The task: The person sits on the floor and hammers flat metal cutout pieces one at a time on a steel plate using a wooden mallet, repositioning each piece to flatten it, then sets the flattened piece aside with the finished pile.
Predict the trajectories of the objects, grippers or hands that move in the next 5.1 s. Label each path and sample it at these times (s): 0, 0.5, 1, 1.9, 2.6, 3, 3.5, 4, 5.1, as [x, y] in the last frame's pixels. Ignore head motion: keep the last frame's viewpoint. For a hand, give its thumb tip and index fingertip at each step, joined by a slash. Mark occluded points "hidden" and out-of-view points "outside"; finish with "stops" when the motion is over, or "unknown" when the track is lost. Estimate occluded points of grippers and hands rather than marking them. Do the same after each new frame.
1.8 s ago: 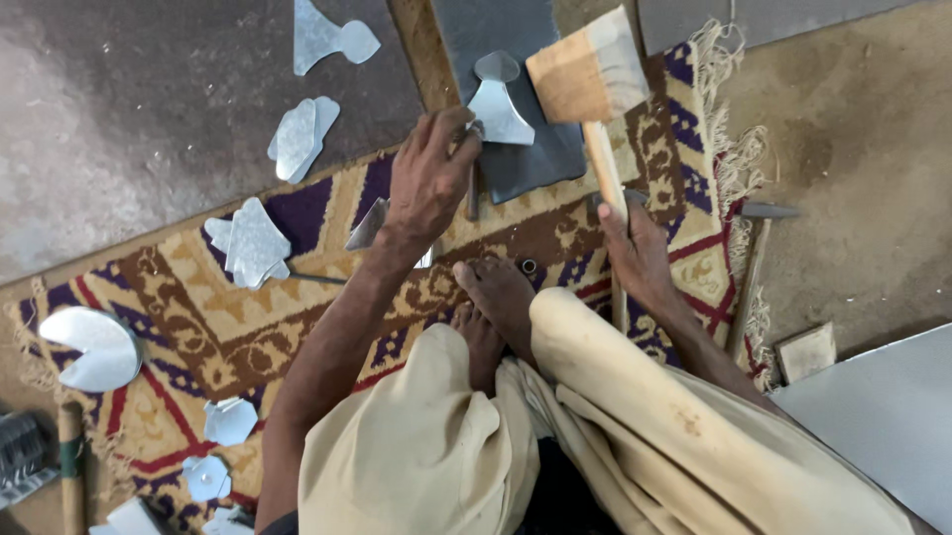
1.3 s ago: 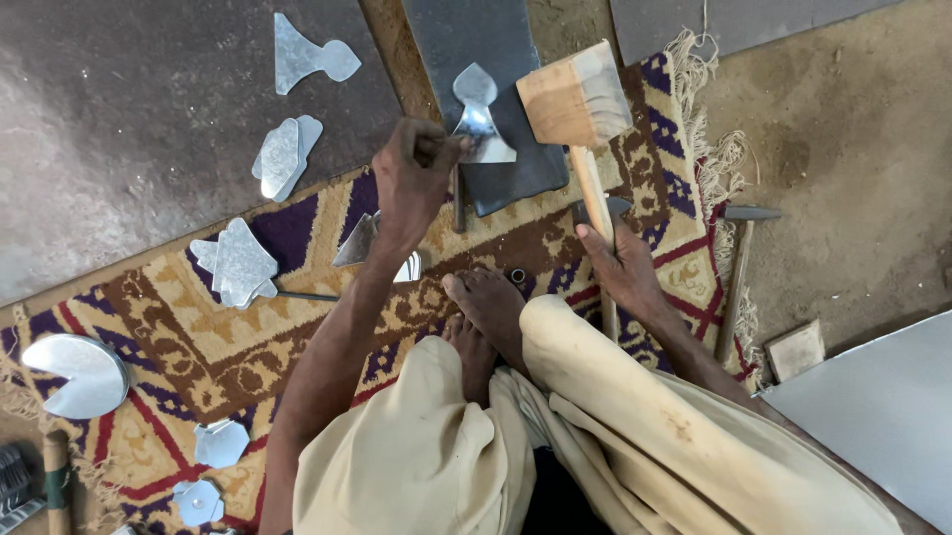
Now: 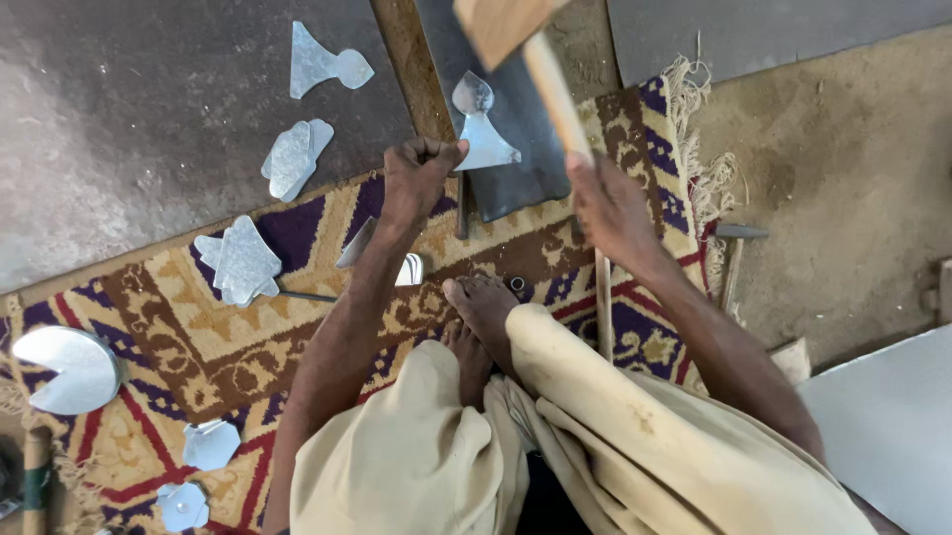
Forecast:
wooden mallet: [524, 33] [573, 86] [582, 64] [573, 106] [617, 63] [554, 126] [788, 109] [581, 22] [639, 55]
spade-tipped flared metal cutout: [480, 132] [479, 133] [475, 116] [478, 118] [479, 135] [449, 124] [467, 115] [469, 113] [478, 117]
left hand: [462, 146]/[456, 162] [457, 149]/[451, 172] [457, 136]/[449, 171] [456, 134]/[447, 170] [455, 148]/[433, 184] [421, 130]/[415, 150] [450, 112]/[425, 84] [440, 123]/[441, 156] [452, 125]/[442, 154]
right hand: [579, 175]/[566, 176] [576, 200]/[577, 213] [604, 195]/[595, 202] [606, 225]/[603, 241] [615, 176]/[604, 183] [581, 229]/[587, 234] [626, 136]/[612, 166] [584, 164]/[580, 176] [621, 186]/[610, 194]

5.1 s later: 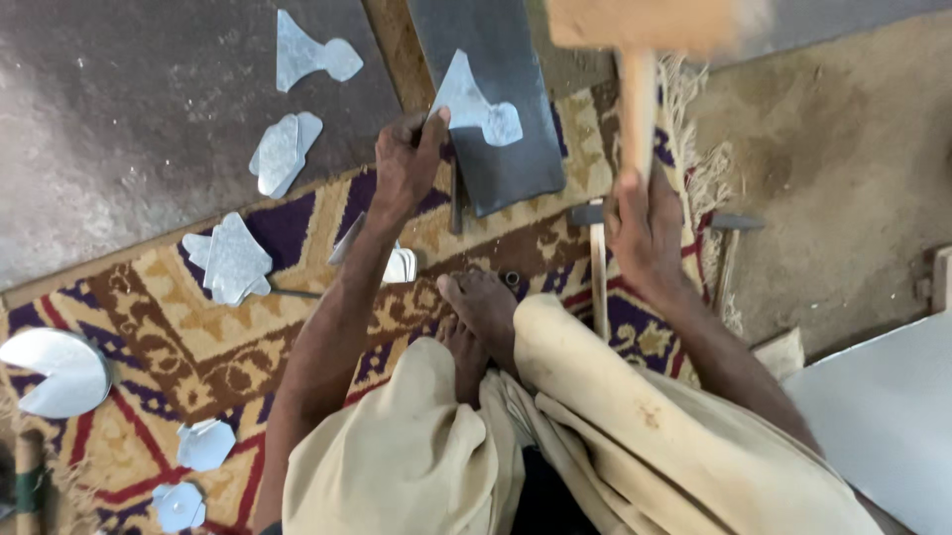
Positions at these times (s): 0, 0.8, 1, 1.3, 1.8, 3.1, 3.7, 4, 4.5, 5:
wooden mallet: [637, 42] [559, 72] [554, 100] [544, 94] [614, 104] [623, 146] [627, 142] [620, 143] [608, 79] [604, 59]
spade-tipped flared metal cutout: [472, 107] [465, 109] [467, 111] [465, 114] [399, 87] [302, 60] stops
spade-tipped flared metal cutout: [350, 241] [350, 241] [350, 241] [350, 241] [350, 241] [373, 251] [410, 151] [483, 97] [479, 114] [465, 125]
left hand: [444, 115]/[435, 146] [443, 130]/[443, 153] [442, 131]/[436, 165] [443, 134]/[438, 170] [377, 111]/[394, 138] [375, 253]/[346, 235] [441, 161]/[430, 170] [493, 169]/[485, 147] [446, 137]/[437, 155] [451, 139]/[448, 160]
right hand: [618, 177]/[607, 185] [602, 206]/[601, 200] [596, 210]/[602, 200] [607, 204]/[602, 186] [616, 215]/[608, 241] [609, 241]/[611, 253] [608, 240]/[611, 251] [608, 240]/[617, 262] [609, 227]/[606, 230] [600, 200]/[586, 194]

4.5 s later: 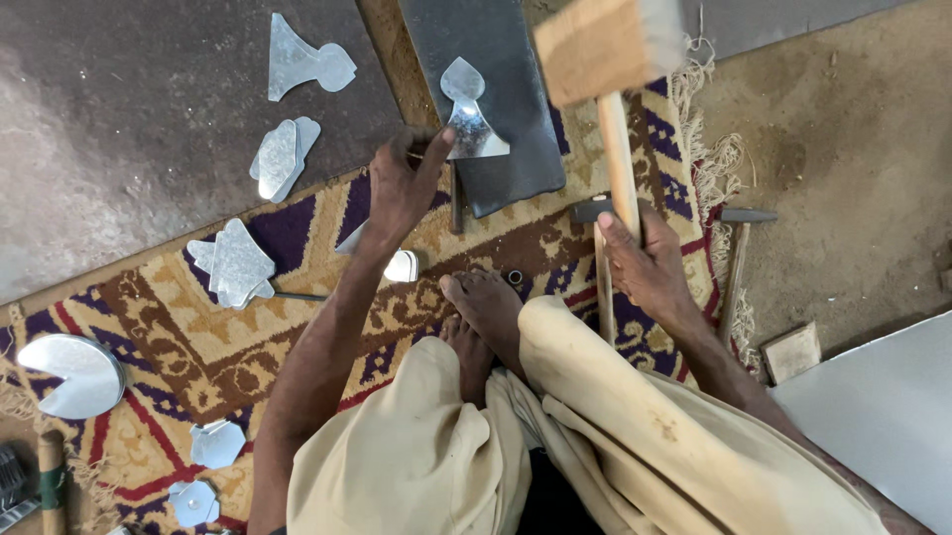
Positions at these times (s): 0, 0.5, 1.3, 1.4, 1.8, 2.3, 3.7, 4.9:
wooden mallet: [608, 74] [604, 55] [539, 25] [579, 33] [770, 80] [574, 62] [678, 72] [534, 37]
spade-tipped flared metal cutout: [470, 120] [458, 130] [459, 131] [455, 131] [452, 118] [449, 116] [427, 93] [445, 115]
left hand: [446, 138]/[438, 155] [451, 139]/[449, 160] [455, 140]/[452, 161] [449, 141]/[447, 165] [443, 121]/[442, 145] [445, 121]/[442, 148] [433, 111]/[423, 114] [440, 122]/[441, 156]
right hand: [613, 225]/[610, 227] [602, 198]/[589, 192] [583, 178]/[581, 193] [581, 183]/[581, 195] [610, 192]/[602, 211] [609, 207]/[603, 222] [609, 177]/[606, 207] [566, 165]/[569, 173]

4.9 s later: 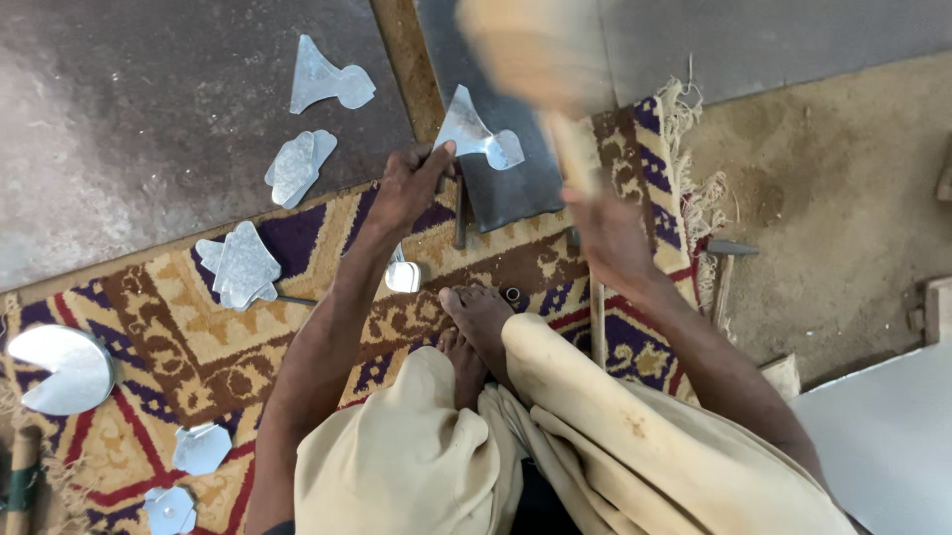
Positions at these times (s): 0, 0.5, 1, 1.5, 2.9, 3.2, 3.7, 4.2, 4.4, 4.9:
wooden mallet: [543, 74] [587, 38] [600, 112] [579, 69] [554, 113] [563, 104] [551, 122] [539, 123] [590, 106] [628, 177]
spade-tipped flared metal cutout: [473, 132] [472, 131] [471, 131] [472, 135] [466, 149] [468, 152] [472, 149] [467, 164] [438, 163] [231, 87]
left hand: [451, 145]/[448, 176] [447, 140]/[447, 169] [452, 147]/[450, 174] [451, 147]/[454, 160] [454, 153]/[440, 173] [454, 154]/[446, 173] [454, 154]/[450, 172] [449, 163]/[447, 182] [413, 167]/[415, 177] [221, 73]/[216, 90]
right hand: [567, 189]/[568, 198] [599, 190]/[585, 199] [590, 237]/[584, 240] [595, 217]/[589, 232] [586, 248]/[581, 242] [590, 228]/[589, 228] [579, 252]/[575, 252] [575, 238]/[583, 247] [596, 229]/[594, 264] [601, 277]/[607, 285]

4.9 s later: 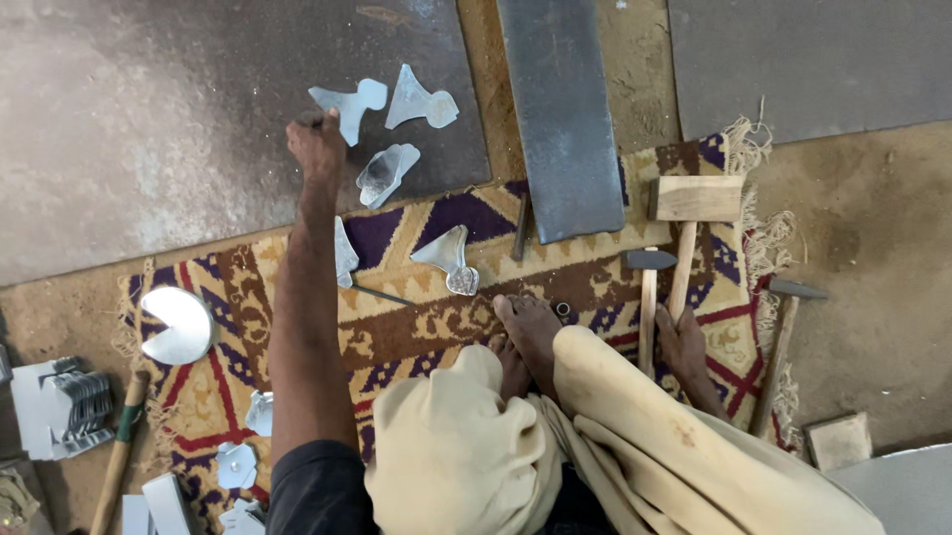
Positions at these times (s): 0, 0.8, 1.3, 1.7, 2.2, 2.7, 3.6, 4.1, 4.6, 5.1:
wooden mallet: [695, 211] [697, 211] [693, 211] [694, 207] [700, 198] [781, 137] [599, 102] [683, 90] [682, 158] [638, 127]
spade-tipped flared metal cutout: [448, 256] [448, 256] [480, 272] [604, 188] [594, 194] [582, 199] [569, 193] [559, 173] [569, 173] [564, 185]
left hand: [339, 95]/[332, 108] [451, 270]/[431, 240] [431, 256]/[423, 256] [543, 193]/[551, 175] [537, 183]/[521, 185] [532, 181]/[519, 203] [531, 177]/[521, 193] [530, 165]/[516, 179] [531, 164]/[520, 181] [528, 178]/[521, 191]
right hand: [658, 308]/[665, 317] [661, 308]/[666, 309] [659, 305]/[664, 310] [659, 302]/[664, 305] [681, 271]/[673, 297] [698, 263]/[674, 273] [623, 215]/[627, 215] [672, 242]/[656, 255] [657, 262]/[656, 264] [646, 249]/[644, 270]

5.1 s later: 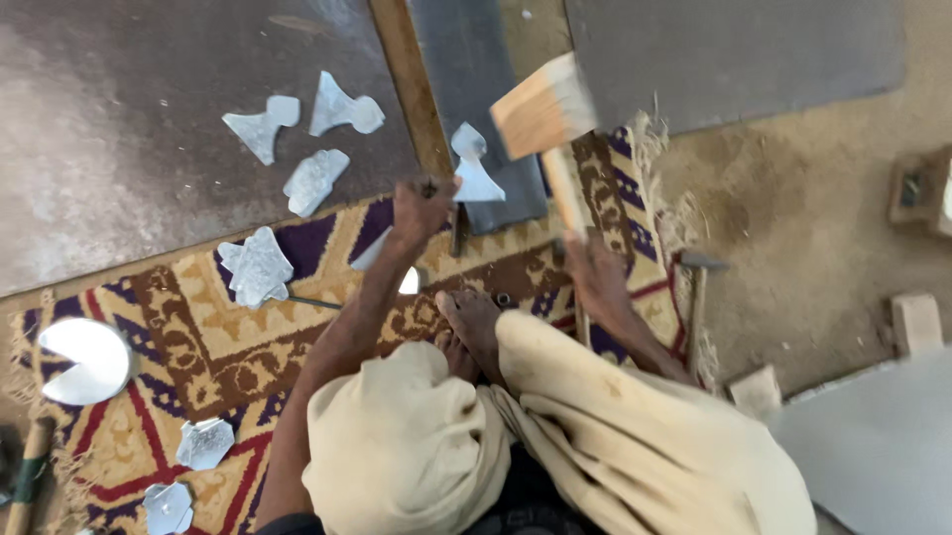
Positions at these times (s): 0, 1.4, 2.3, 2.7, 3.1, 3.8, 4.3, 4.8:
wooden mallet: [549, 128] [550, 156] [586, 215] [576, 220] [777, 210] [604, 62] [679, 72] [516, 140]
spade-tipped flared metal cutout: [473, 171] [468, 162] [452, 137] [463, 155] [462, 157] [470, 157] [477, 156] [466, 151]
left hand: [454, 181]/[449, 194] [453, 166]/[445, 181] [445, 157]/[434, 163] [447, 161]/[438, 156] [448, 153]/[439, 162] [443, 162]/[432, 192] [452, 158]/[441, 180] [449, 157]/[442, 176]
right hand: [568, 239]/[569, 259] [569, 250]/[571, 250] [589, 298]/[591, 314] [571, 298]/[582, 304] [630, 169]/[622, 201] [597, 191]/[578, 207] [601, 197]/[587, 217] [569, 230]/[570, 243]

